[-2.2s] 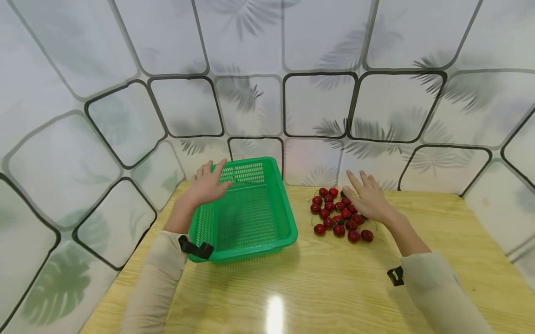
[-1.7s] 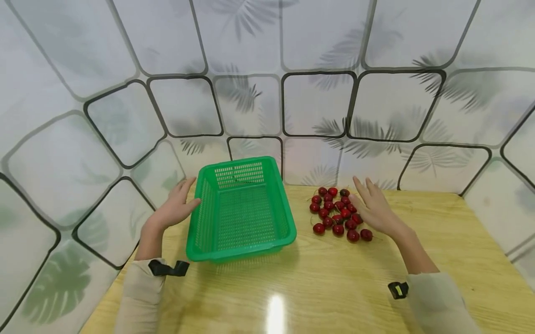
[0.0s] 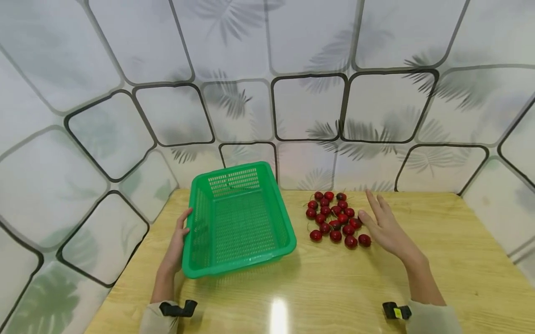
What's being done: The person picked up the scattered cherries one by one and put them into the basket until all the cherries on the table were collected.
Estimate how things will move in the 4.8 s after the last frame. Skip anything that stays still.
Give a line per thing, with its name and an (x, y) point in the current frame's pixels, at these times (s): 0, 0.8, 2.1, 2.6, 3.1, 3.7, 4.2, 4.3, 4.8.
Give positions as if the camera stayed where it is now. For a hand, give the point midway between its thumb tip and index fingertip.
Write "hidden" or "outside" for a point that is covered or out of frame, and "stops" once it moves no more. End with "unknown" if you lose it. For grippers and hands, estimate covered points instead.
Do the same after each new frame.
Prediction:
dark red cherry: (364, 240) (364, 240) (360, 235) (347, 228) (319, 224) (280, 233) (264, 245) (261, 246) (257, 249)
right hand: (364, 199) (375, 240) (373, 241) (359, 232) (333, 229) (295, 234) (276, 241) (273, 241) (267, 241)

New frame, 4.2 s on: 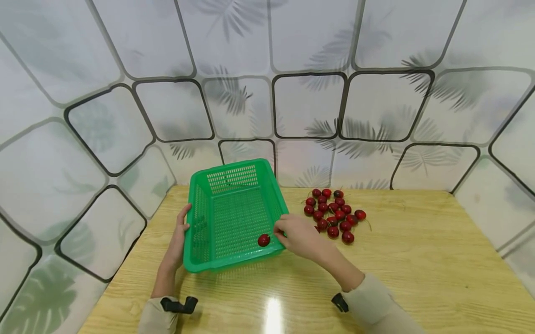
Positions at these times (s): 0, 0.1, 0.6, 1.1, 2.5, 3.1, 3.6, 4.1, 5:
right hand: (276, 237) (272, 237) (266, 236) (267, 238) (255, 216) (327, 197) (362, 207) (364, 222) (367, 225)

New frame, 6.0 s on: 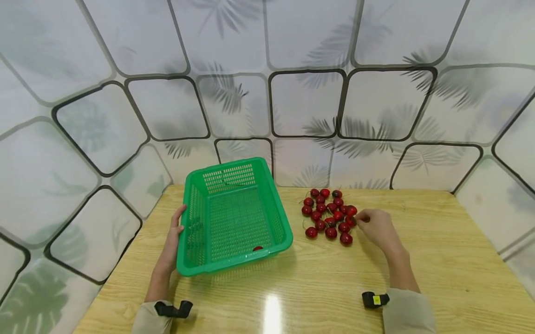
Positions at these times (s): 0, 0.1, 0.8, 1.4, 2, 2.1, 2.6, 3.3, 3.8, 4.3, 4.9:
red cherry: (351, 211) (348, 209) (327, 207) (286, 214) (253, 224) (251, 227) (256, 239) (261, 241) (265, 239) stops
right hand: (356, 221) (354, 219) (335, 216) (297, 221) (263, 225) (260, 227) (268, 234) (268, 236) (260, 234) (255, 218) (304, 206)

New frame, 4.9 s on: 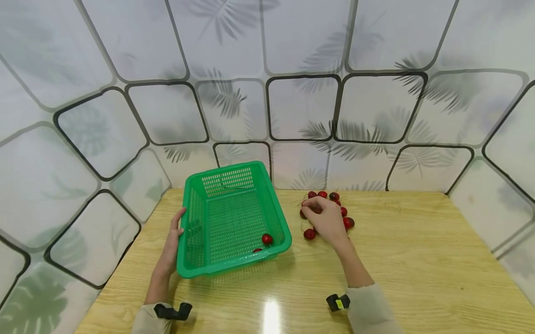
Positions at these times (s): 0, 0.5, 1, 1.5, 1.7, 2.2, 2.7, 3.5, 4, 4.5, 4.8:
bright red cherry: hidden hidden hidden hidden hidden hidden hidden (299, 199) (256, 230) (249, 245) (251, 245)
right hand: (302, 207) (327, 211) (327, 225) (325, 216) (325, 215) (323, 213) (328, 213) (302, 196) (256, 227) (251, 240) (253, 243)

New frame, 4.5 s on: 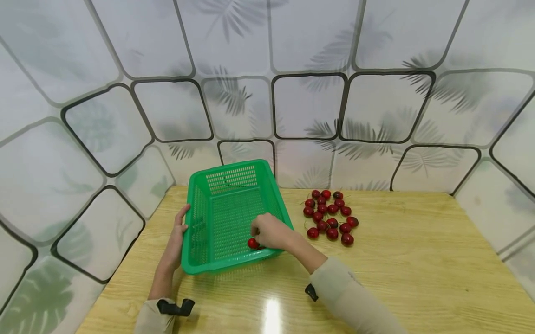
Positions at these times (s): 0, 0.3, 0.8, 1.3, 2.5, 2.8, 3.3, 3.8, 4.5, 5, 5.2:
dark red cherry: (313, 233) (313, 233) (313, 233) (313, 233) (313, 233) (313, 233) hidden hidden hidden hidden (249, 217)
right hand: (255, 238) (256, 241) (262, 241) (257, 238) (307, 213) (305, 222) (302, 224) (302, 214) (291, 198) (260, 211) (252, 220)

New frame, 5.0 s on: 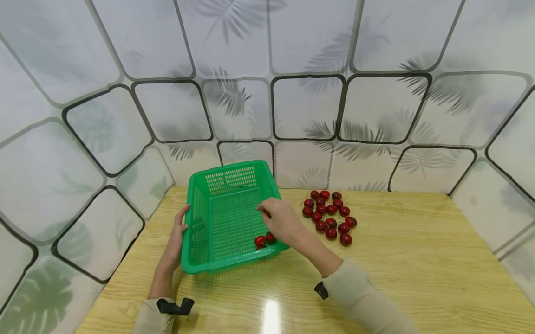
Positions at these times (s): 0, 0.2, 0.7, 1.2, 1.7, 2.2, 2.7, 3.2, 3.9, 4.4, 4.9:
dark red cherry: hidden (248, 216) (240, 238) (244, 244) stops
right hand: (260, 211) (251, 220) (248, 234) (251, 242) (253, 241) (251, 236) (259, 211) (306, 201) (331, 218) (329, 225) (330, 223)

